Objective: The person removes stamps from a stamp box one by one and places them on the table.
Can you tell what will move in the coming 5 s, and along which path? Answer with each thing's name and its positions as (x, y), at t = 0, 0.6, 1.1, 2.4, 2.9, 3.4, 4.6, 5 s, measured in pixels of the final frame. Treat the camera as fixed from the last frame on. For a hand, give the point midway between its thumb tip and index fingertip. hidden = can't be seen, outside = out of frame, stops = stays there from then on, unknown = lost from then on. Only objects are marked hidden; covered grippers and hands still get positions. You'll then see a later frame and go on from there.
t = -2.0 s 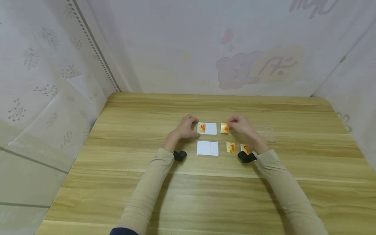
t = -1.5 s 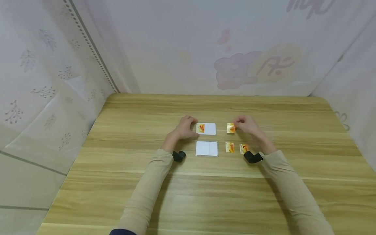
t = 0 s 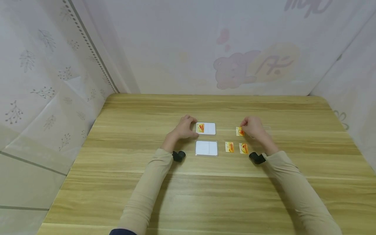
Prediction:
right hand: (239, 128) (239, 126) (228, 123) (204, 123) (200, 123) (198, 125) (199, 124) (200, 122)

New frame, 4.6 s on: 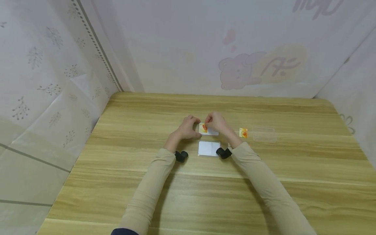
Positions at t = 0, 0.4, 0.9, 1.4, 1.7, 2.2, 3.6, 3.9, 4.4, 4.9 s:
yellow and orange stamp: (204, 128) (206, 128) (210, 127) (216, 127) (220, 127) (226, 128) (233, 131) stops
left hand: (196, 129) (196, 129) (196, 129) (196, 129) (196, 129) (196, 129) (196, 129) (197, 129) (197, 128) (208, 124)
right hand: (202, 125) (203, 123) (208, 122) (214, 123) (218, 123) (224, 124) (231, 127) (231, 127) (232, 125) (239, 123)

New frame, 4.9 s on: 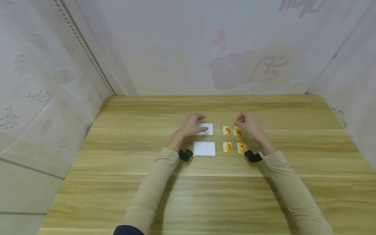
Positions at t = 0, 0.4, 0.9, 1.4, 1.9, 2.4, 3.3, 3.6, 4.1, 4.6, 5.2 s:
clear plastic box lid: (257, 132) (257, 132) (257, 132) (257, 132) (258, 134) (259, 133) (251, 129) (245, 128) (235, 126) (223, 125) (209, 126)
left hand: (202, 124) (213, 123) (230, 124) (246, 128) (249, 130) (249, 132) (241, 126) (234, 126) (224, 124) (213, 123) (199, 124)
right hand: (232, 122) (241, 123) (252, 125) (258, 131) (262, 132) (261, 133) (254, 129) (248, 128) (238, 126) (226, 125) (213, 125)

